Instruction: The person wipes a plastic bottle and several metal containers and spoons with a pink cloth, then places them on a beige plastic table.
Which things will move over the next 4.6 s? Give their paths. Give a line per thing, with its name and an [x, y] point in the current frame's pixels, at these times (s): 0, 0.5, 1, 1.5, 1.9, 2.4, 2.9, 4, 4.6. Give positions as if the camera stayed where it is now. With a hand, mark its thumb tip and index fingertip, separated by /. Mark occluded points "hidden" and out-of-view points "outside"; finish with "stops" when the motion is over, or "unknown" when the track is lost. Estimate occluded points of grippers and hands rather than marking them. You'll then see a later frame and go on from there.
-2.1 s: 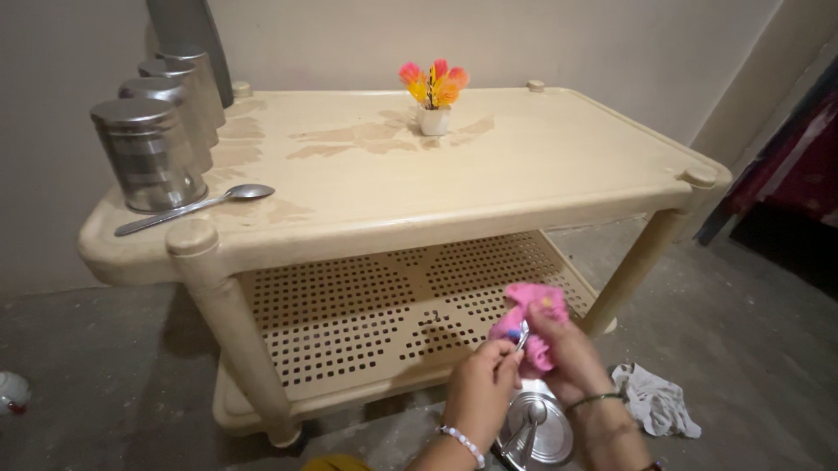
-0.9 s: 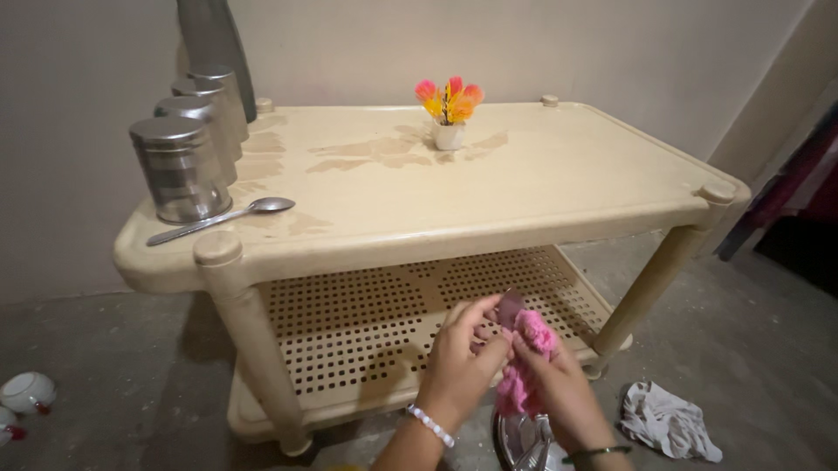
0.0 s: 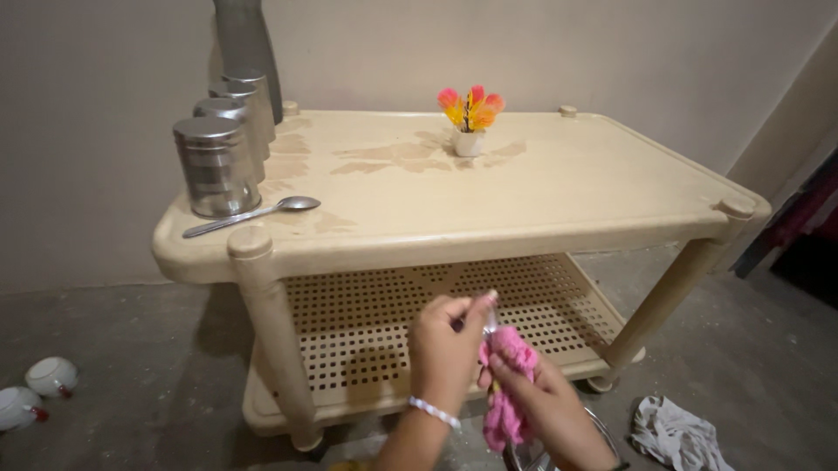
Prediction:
pink cloth: [508, 379] [504, 351] [412, 201] [377, 193] [330, 194] [359, 186] [520, 276] [566, 467] outside
steel spoon: [492, 340] [411, 264] [336, 211] [300, 198] [295, 215] [276, 221] stops
steel spoon with red mark: hidden hidden hidden hidden hidden hidden hidden [548, 460] [522, 432]
left hand: [489, 300]/[486, 317] [410, 274]/[425, 279] [304, 227]/[309, 200] [259, 210]/[268, 195] [259, 219]/[259, 202] [209, 199]/[214, 187] [403, 257]/[411, 262] outside/[544, 454] [534, 432]/[538, 440]
right hand: [497, 368]/[484, 361] [488, 343]/[476, 326] [370, 176]/[371, 197] [338, 173]/[341, 173] [304, 216]/[309, 206] [329, 182]/[334, 186] [566, 234]/[508, 245] [549, 462]/outside [539, 455]/[531, 459]

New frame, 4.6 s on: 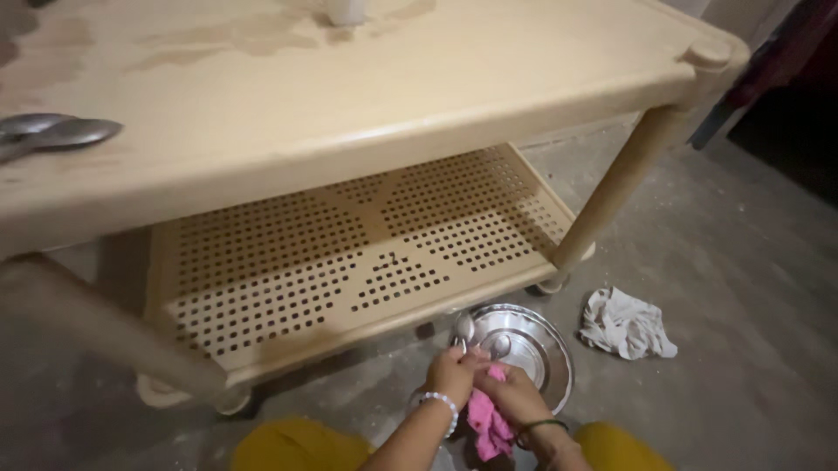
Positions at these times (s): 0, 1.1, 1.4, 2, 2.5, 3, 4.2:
pink cloth: [488, 415] [460, 326] [459, 319] [449, 318] [437, 333] [383, 369] outside
steel spoon with red mark: [462, 351] [446, 336] [446, 328] [439, 327] [433, 315] [383, 350] [58, 125]
left hand: [475, 350]/[481, 355] [424, 364]/[430, 372] [422, 360]/[423, 372] [406, 356]/[415, 361] [376, 353]/[374, 357] [323, 268]/[316, 292] outside
right hand: [479, 376]/[472, 379] [456, 319]/[450, 284] [456, 304]/[449, 273] [457, 293]/[445, 286] [428, 301]/[409, 297] [356, 363]/[338, 355] outside

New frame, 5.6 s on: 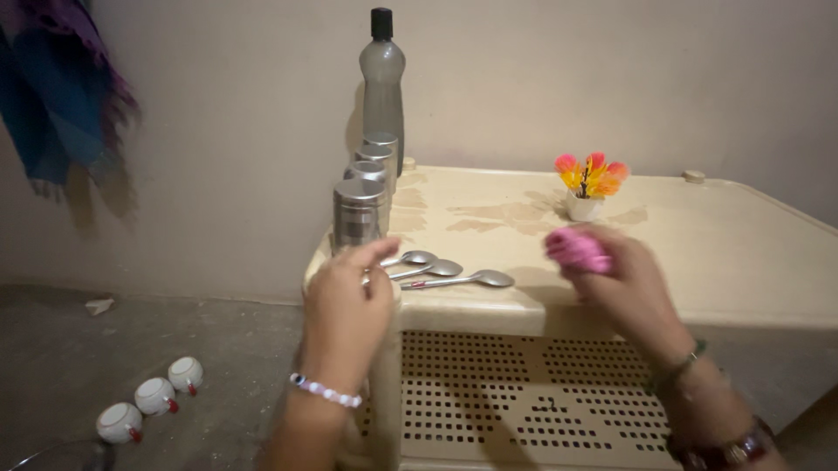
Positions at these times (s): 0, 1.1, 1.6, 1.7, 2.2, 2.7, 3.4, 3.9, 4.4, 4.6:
pink cloth: [577, 251] outside outside outside outside outside outside outside outside outside
left hand: [382, 269]/[396, 246] outside outside outside outside outside outside outside outside outside
right hand: [563, 264]/[554, 239] outside outside outside outside outside outside outside/[701, 453] outside/[679, 459] [732, 466]/[695, 459]

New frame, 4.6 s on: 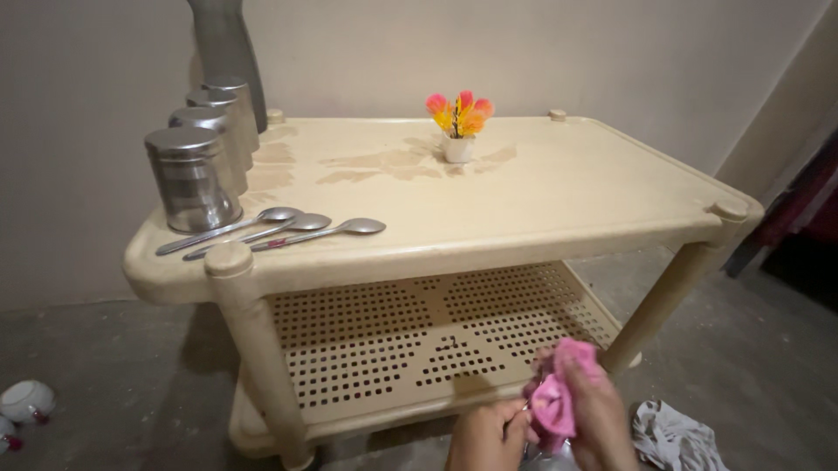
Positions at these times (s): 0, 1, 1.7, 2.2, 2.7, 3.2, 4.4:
pink cloth: [558, 391] [532, 374] [489, 396] [481, 384] [466, 260] [399, 205] [546, 361]
steel spoon: [528, 404] [516, 387] [479, 349] [474, 320] [427, 265] [360, 224] [349, 241]
left hand: [521, 412]/[527, 408] [506, 393]/[511, 372] [466, 314]/[480, 324] [471, 321]/[493, 324] [400, 268]/[409, 282] [326, 234]/[323, 227] [481, 371]/[490, 364]
right hand: [572, 347]/[549, 349] [543, 341]/[518, 336] [484, 384]/[468, 381] [471, 378]/[456, 360] [452, 274]/[421, 230] [381, 232]/[374, 213] [549, 329]/[532, 335]

